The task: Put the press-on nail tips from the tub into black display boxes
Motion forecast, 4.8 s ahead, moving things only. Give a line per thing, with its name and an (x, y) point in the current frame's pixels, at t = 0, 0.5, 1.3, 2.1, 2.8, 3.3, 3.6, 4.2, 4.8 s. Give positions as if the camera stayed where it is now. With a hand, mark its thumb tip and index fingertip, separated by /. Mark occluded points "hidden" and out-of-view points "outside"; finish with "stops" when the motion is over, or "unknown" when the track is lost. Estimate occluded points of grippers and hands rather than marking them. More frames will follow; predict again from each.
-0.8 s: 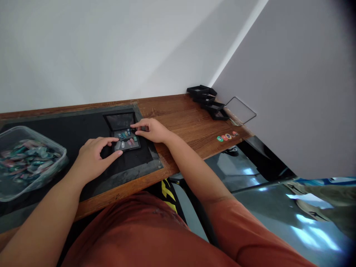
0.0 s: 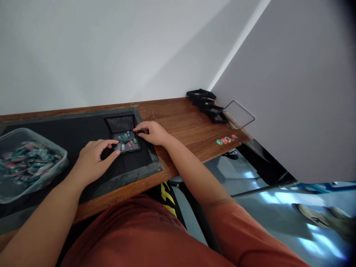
left hand: (118, 150)/(118, 144) (118, 151)/(118, 144) (118, 151)/(118, 144) (116, 149)/(118, 144) (118, 152)/(116, 153) (114, 149)/(112, 151) (114, 149)/(113, 149) (117, 150)/(116, 147) (117, 149)/(119, 150)
right hand: (139, 134)/(133, 132) (138, 134)/(132, 132) (138, 131)/(132, 133) (136, 144)/(135, 139) (135, 144)/(135, 141) (133, 144)/(134, 140) (132, 145)/(132, 141) (130, 146)/(131, 143) (133, 133)/(136, 135)

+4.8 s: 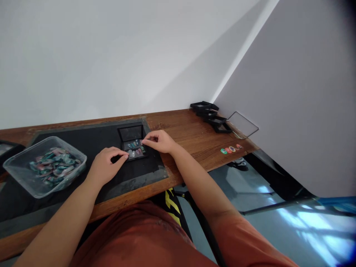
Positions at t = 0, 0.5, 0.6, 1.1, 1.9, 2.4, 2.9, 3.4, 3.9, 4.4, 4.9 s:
black hinged display box with nail tips: (133, 145) (134, 143) (134, 145) (133, 148) (133, 154) stops
left hand: (127, 155)/(128, 156) (129, 158)/(125, 152) (130, 159)/(123, 147) (131, 159)/(112, 138) (135, 163)/(122, 142) (134, 160)/(122, 143) (126, 152)/(121, 143) (127, 153)/(120, 144) (130, 155)/(121, 145) (134, 161)/(121, 144) (134, 163)/(120, 142)
right hand: (142, 141)/(144, 143) (142, 126)/(138, 126) (142, 125)/(136, 129) (142, 153)/(144, 151) (144, 163)/(145, 159) (147, 158)/(143, 146) (142, 154)/(144, 138) (141, 159)/(139, 139) (138, 159)/(138, 140) (142, 161)/(135, 142) (143, 155)/(138, 142)

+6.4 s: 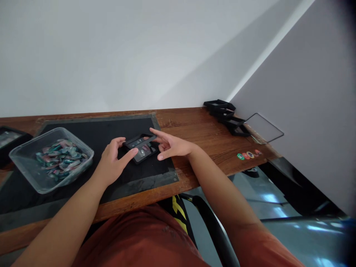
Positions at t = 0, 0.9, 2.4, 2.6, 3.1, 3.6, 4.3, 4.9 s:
black hinged display box with nail tips: (141, 148) (139, 149) (134, 153) (134, 153) (136, 154) (135, 155) (138, 153) (137, 152)
left hand: (136, 151)/(126, 140) (126, 143)/(124, 139) (118, 141)/(123, 140) (116, 141)/(123, 140) (117, 142)/(124, 141) stops
right hand: (157, 160)/(148, 126) (150, 150)/(146, 127) (148, 148)/(153, 144) (148, 149)/(141, 147) (151, 149)/(141, 144) (152, 151)/(139, 148) (151, 148)/(141, 145) (154, 147)/(147, 142)

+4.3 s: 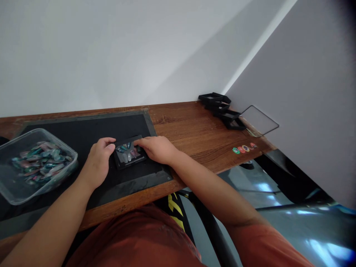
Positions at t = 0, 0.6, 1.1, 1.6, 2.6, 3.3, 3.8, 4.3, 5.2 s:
black hinged display box with nail tips: (129, 152) (129, 152) (127, 154) (128, 154) hidden (126, 153) (126, 155) (127, 152) (122, 148)
right hand: (143, 146)/(133, 143) (146, 145)/(138, 140) (144, 148)/(137, 144) (143, 148)/(137, 147) (141, 144)/(144, 134) (143, 142)/(138, 146) (135, 150)/(134, 149) (137, 143)/(134, 143) (127, 146)/(125, 139)

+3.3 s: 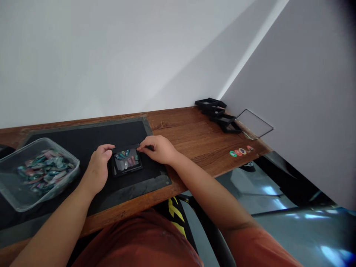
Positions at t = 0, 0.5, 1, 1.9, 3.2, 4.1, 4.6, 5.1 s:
left hand: (106, 150)/(115, 148) (106, 150)/(114, 148) (108, 150)/(115, 148) (101, 145)/(108, 147) (105, 142)/(114, 151) (107, 143)/(115, 144) (113, 156)/(113, 145) unknown
right hand: (142, 148)/(138, 152) (134, 155)/(133, 155) (137, 149)/(134, 149) (127, 153)/(125, 145) (138, 150)/(136, 150) (133, 152)/(133, 148) (134, 151)/(132, 148) (139, 152)/(145, 150)

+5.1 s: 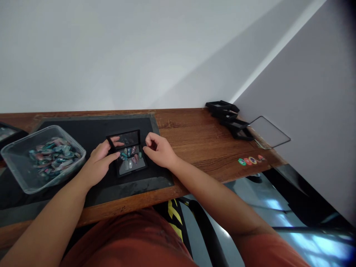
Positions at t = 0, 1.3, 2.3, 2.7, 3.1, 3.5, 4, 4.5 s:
right hand: (144, 149)/(151, 148) (118, 167)/(125, 153) (121, 167)/(128, 160) (135, 154)/(134, 151) (143, 141)/(146, 148) (137, 156)/(139, 156) (136, 161)/(138, 160) (141, 150)/(148, 152)

